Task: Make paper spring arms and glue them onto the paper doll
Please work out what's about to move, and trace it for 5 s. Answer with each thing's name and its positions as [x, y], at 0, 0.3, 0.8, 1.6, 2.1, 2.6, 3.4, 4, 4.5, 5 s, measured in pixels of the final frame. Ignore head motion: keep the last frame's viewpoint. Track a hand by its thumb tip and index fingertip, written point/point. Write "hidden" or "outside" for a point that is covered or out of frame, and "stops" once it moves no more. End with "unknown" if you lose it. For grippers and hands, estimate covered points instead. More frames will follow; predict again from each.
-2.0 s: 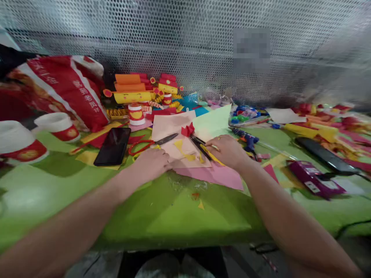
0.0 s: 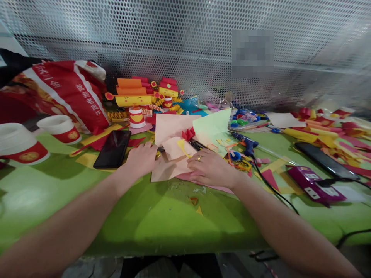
large peach paper sheet: [174, 142] [173, 141] [176, 151] [225, 118] [222, 116] [164, 141] [169, 131] [186, 148] [182, 152] [182, 149]
scissors with red and yellow handles: [155, 149] [153, 150] [155, 145] [144, 137] [150, 140] [141, 146] stops
small peach paper scrap: [178, 148] [178, 148] [180, 148] [194, 152] [203, 154] [195, 162] [186, 171] [201, 156] [215, 142] [215, 142]
left hand: [158, 157]/[154, 151] [154, 163]/[150, 156] [156, 158]/[151, 153] [149, 148]/[141, 146] [154, 149]/[148, 146] [181, 172]/[179, 152] [166, 151]/[171, 144] [169, 174]/[185, 167] [172, 183]/[176, 176] [179, 182]/[174, 173]
right hand: [189, 175]/[191, 172] [189, 170]/[183, 169] [204, 157]/[194, 157] [261, 125]/[258, 124] [215, 147]/[206, 144] [182, 173]/[177, 163] [199, 169]/[188, 162] unknown

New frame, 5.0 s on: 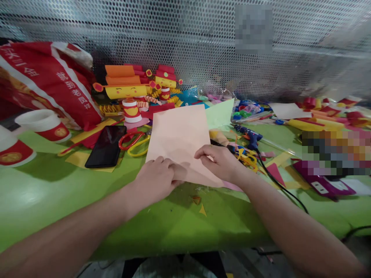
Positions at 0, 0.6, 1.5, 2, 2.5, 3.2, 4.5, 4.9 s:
large peach paper sheet: [182, 144] [181, 137] [182, 137] [179, 131] [181, 134] [181, 137] stops
left hand: [179, 180]/[174, 171] [174, 174]/[180, 170] [167, 167]/[169, 167] [187, 163]/[183, 148] [184, 159]/[188, 157] [169, 148]/[172, 159] [166, 149]/[162, 158] [151, 144]/[158, 134]
right hand: [202, 157]/[192, 161] [199, 166]/[195, 171] [218, 133]/[220, 136] [192, 150]/[192, 159] [187, 157]/[183, 161] [189, 155]/[186, 154] [188, 158]/[185, 157] [197, 171]/[187, 164]

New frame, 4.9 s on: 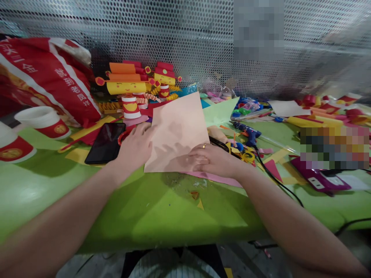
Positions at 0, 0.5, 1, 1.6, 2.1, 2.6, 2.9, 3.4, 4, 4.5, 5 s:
left hand: [149, 141]/[157, 131] [175, 171]/[171, 168] [172, 162]/[166, 167] [171, 161]/[165, 167] [170, 162]/[164, 168] [169, 161]/[165, 166] [168, 160]/[164, 166] [167, 160]/[164, 166] [174, 165]/[174, 167] [171, 171]/[176, 167] [171, 173]/[178, 167]
right hand: [195, 167]/[186, 160] [192, 165]/[191, 169] [194, 163]/[197, 168] [195, 161]/[200, 166] [194, 161]/[200, 166] [196, 162]/[202, 166] [197, 160]/[202, 164] [196, 159]/[201, 165] [199, 159]/[201, 164] [199, 160]/[202, 162] [200, 163]/[205, 164]

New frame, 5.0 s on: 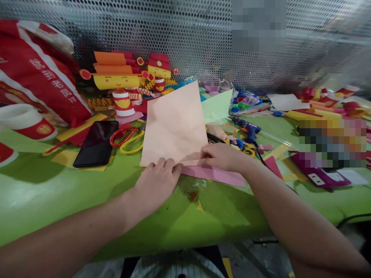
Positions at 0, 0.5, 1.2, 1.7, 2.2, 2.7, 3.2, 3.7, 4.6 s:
left hand: [168, 174]/[176, 167] [173, 165]/[169, 166] [170, 160]/[167, 166] [170, 161]/[166, 166] [172, 165]/[178, 164] [187, 187]/[176, 173] [187, 187]/[178, 171] [186, 186]/[180, 169] [168, 175]/[168, 172]
right hand: [199, 162]/[204, 163] [196, 162]/[201, 165] [198, 159]/[197, 162] [197, 159]/[197, 162] [197, 159]/[199, 161] [197, 158]/[200, 158] [192, 169]/[188, 170] [195, 176]/[184, 169] [205, 167]/[206, 171]

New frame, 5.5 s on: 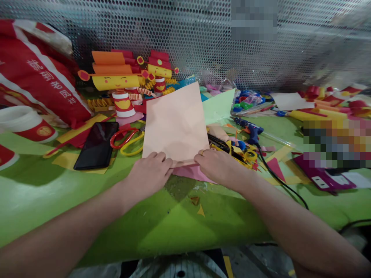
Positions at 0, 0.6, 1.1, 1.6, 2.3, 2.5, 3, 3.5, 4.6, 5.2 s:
left hand: [170, 168]/[167, 169] [162, 160]/[163, 164] [164, 160]/[165, 163] [162, 160]/[162, 164] [155, 164]/[170, 162] [162, 170]/[177, 166] [178, 171]/[183, 164] [167, 168]/[177, 166] [166, 159]/[169, 156] [201, 206]/[191, 168]
right hand: [203, 163]/[199, 165] [201, 157]/[198, 161] [199, 156]/[195, 159] [202, 157]/[197, 160] [203, 156]/[201, 158] [202, 157]/[199, 161] [196, 158]/[187, 159] [185, 181]/[185, 163] [200, 164]/[193, 169] [198, 167]/[191, 167]

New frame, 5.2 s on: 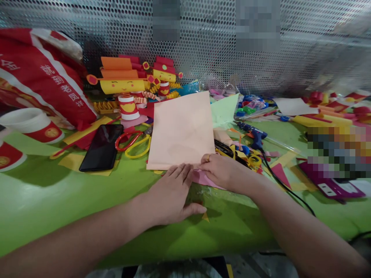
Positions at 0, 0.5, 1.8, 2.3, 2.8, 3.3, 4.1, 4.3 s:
left hand: [206, 210]/[195, 172] [193, 200]/[189, 176] [171, 168]/[168, 168] [174, 176]/[172, 180] [171, 178]/[172, 177] [166, 166]/[168, 170] [178, 170]/[176, 172] [178, 169]/[174, 172]
right hand: [202, 171]/[195, 171] [211, 169]/[205, 173] [198, 165]/[197, 165] [200, 176]/[204, 177] [203, 177]/[202, 175] [204, 165]/[202, 169] [190, 170]/[191, 172] [190, 168]/[192, 172]

